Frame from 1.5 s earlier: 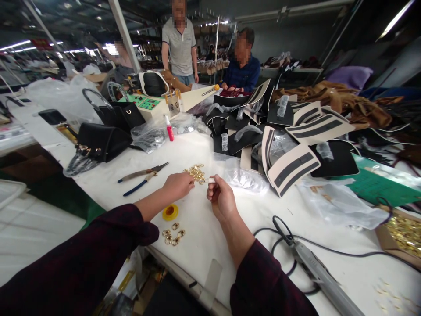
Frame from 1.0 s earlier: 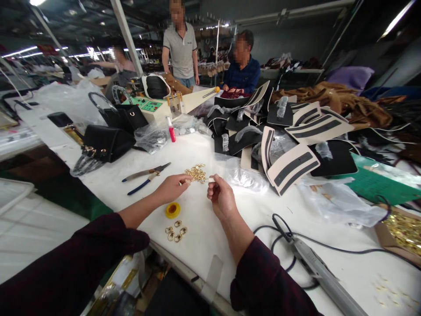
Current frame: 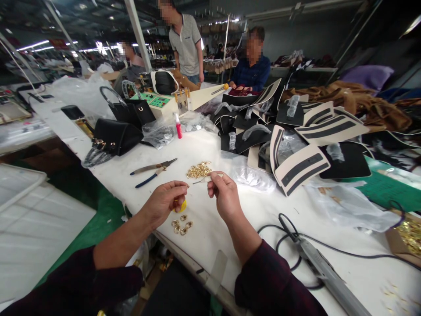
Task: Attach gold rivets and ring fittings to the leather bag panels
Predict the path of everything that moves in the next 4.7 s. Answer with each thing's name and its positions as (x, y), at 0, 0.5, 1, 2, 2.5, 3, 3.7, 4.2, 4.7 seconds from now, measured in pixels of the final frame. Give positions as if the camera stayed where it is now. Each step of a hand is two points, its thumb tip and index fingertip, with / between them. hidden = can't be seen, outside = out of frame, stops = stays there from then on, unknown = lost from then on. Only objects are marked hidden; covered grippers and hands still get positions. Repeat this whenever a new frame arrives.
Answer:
small white-handled screwdriver: (206, 179) (203, 181) (203, 181) (206, 181) (227, 173) (234, 170) (218, 174) (183, 199) (184, 199)
gold ring fitting: (187, 186) (187, 186) (188, 187) (190, 187) (201, 214) stops
gold ring fitting: hidden hidden hidden hidden hidden hidden (193, 169) (159, 208) (162, 215)
left hand: (189, 187)/(187, 188) (188, 189)/(187, 187) (189, 190)/(188, 189) (195, 191)/(191, 189) (201, 213)/(202, 216) (209, 181)/(207, 182) (194, 173)/(193, 173) (159, 210)/(157, 205) (163, 214)/(161, 214)
right hand: (212, 172)/(208, 177) (207, 174)/(204, 180) (207, 174)/(204, 179) (208, 173)/(209, 183) (231, 165)/(228, 173) (239, 164)/(236, 172) (221, 169)/(218, 172) (181, 200)/(180, 198) (180, 200)/(178, 200)

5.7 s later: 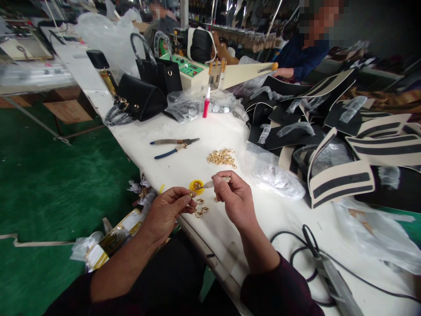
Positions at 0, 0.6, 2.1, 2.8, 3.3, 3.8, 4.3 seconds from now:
small white-handled screwdriver: (210, 183) (207, 188) (274, 169) (273, 167) (212, 183) (211, 183) (216, 182)
gold ring fitting: (192, 194) (193, 195) (201, 201) stops
gold ring fitting: hidden hidden hidden (236, 156) (188, 194) (190, 196) (193, 198)
left hand: (194, 196)/(190, 194) (195, 196)/(190, 194) (241, 171)/(236, 172) (232, 161)/(231, 160) (190, 193)/(185, 190) (193, 197)/(187, 192) (195, 201)/(189, 194)
right hand: (215, 177)/(213, 183) (210, 181)/(209, 187) (283, 166)/(276, 167) (282, 163)/(273, 165) (207, 183)/(205, 181) (207, 184)/(205, 182) (219, 177)/(216, 180)

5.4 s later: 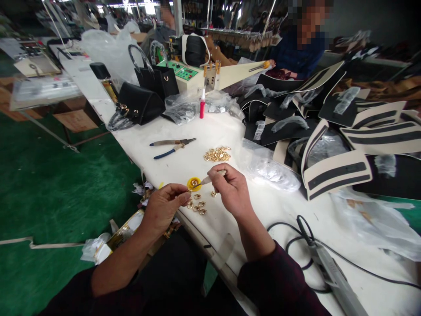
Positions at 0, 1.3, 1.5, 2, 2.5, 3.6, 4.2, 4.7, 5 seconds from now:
small white-handled screwdriver: (208, 180) (260, 161) (260, 161) (259, 161) (207, 180) (207, 182) (207, 178) (203, 184) (201, 187)
gold ring fitting: (189, 191) (214, 203) stops
gold ring fitting: hidden hidden hidden (222, 155) (175, 200) (185, 206) (187, 194) stops
left hand: (193, 194)/(187, 191) (229, 162)/(229, 159) (229, 161)/(228, 163) (224, 158)/(220, 161) (177, 199)/(177, 193) (186, 208)/(182, 205) (188, 195)/(180, 193) (192, 197)/(182, 194) (192, 198)/(182, 195)
right hand: (211, 171)/(210, 178) (267, 156)/(263, 158) (266, 157)/(262, 159) (264, 156)/(260, 158) (201, 180)/(199, 179) (205, 182)/(202, 182) (209, 172)/(208, 177) (203, 176)/(204, 183) (202, 178)/(202, 184)

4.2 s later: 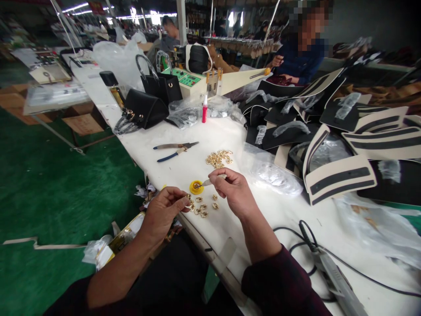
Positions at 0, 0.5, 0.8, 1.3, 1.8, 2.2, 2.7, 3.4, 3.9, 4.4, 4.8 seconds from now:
small white-handled screwdriver: (209, 182) (205, 187) (203, 190) (203, 186) (229, 172) (250, 165) (259, 162) (215, 177) (208, 184) (209, 182) (212, 179)
gold ring fitting: hidden hidden hidden hidden hidden hidden (231, 171) (187, 169) (185, 197) (187, 201) (190, 200)
left hand: (190, 198)/(183, 195) (194, 200)/(184, 197) (194, 200)/(185, 197) (191, 198)/(186, 196) (189, 194)/(189, 196) (198, 174)/(197, 173) (233, 172)/(230, 174) (190, 170)/(187, 169) (185, 198)/(183, 192) (187, 199)/(185, 196) (190, 201)/(189, 195)
right hand: (211, 176)/(210, 180) (205, 180)/(206, 186) (203, 181)/(204, 187) (205, 179)/(205, 184) (232, 165)/(230, 170) (255, 161)/(250, 164) (267, 159)/(261, 161) (212, 175)/(212, 177) (204, 183)/(203, 184) (205, 182)/(204, 183) (207, 178)/(207, 178)

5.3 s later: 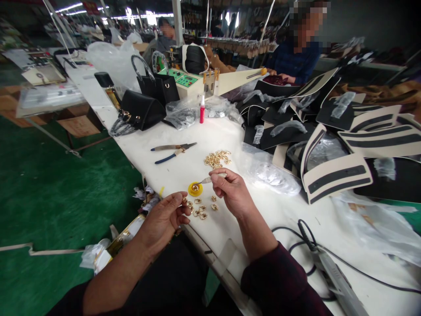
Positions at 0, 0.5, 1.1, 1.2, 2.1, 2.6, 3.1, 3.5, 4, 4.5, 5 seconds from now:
small white-handled screwdriver: (209, 179) (203, 186) (198, 191) (198, 191) (201, 189) (219, 177) (243, 170) (254, 166) (256, 166) (250, 164) (219, 176)
gold ring fitting: (185, 200) (183, 199) (184, 200) (184, 200) (187, 197) (195, 207) (204, 214) (208, 218) stops
left hand: (185, 195)/(187, 195) (182, 197)/(179, 199) (184, 197)/(180, 199) (184, 197)/(181, 199) (187, 197)/(185, 198) (200, 208)/(195, 211) (209, 219)/(209, 216) (222, 171)/(220, 171) (226, 166)/(222, 168) (225, 169)/(223, 170) (213, 147)/(213, 148)
right hand: (211, 176)/(210, 175) (205, 182)/(204, 182) (196, 189)/(197, 188) (195, 189)/(197, 188) (199, 185)/(200, 186) (224, 170)/(221, 171) (247, 166)/(244, 167) (262, 163)/(256, 164) (264, 162)/(258, 163) (259, 161)/(254, 162) (218, 174)/(219, 174)

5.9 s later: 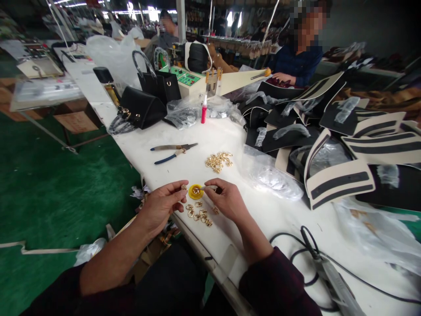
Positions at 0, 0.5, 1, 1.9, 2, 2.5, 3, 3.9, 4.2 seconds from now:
small white-handled screwdriver: (209, 188) (210, 182) (204, 189) (207, 188) (207, 188) (209, 189) (244, 171) (259, 170) (259, 169)
gold ring fitting: (184, 187) (187, 192) (191, 193) (194, 193) (193, 193) (194, 193) (211, 200) (210, 195) (210, 195)
left hand: (189, 191)/(188, 183) (191, 195)/(192, 190) (191, 197)/(194, 193) (194, 198)/(193, 196) (195, 198)/(194, 196) (195, 197)/(193, 195) (210, 199)/(212, 203) (225, 171)/(219, 172) (225, 171)/(221, 170)
right hand: (205, 188)/(204, 187) (213, 179)/(211, 178) (202, 186)/(203, 189) (205, 183)/(205, 189) (206, 183)/(207, 188) (207, 184)/(208, 190) (248, 166)/(246, 169) (266, 165)/(261, 167) (267, 165)/(261, 166)

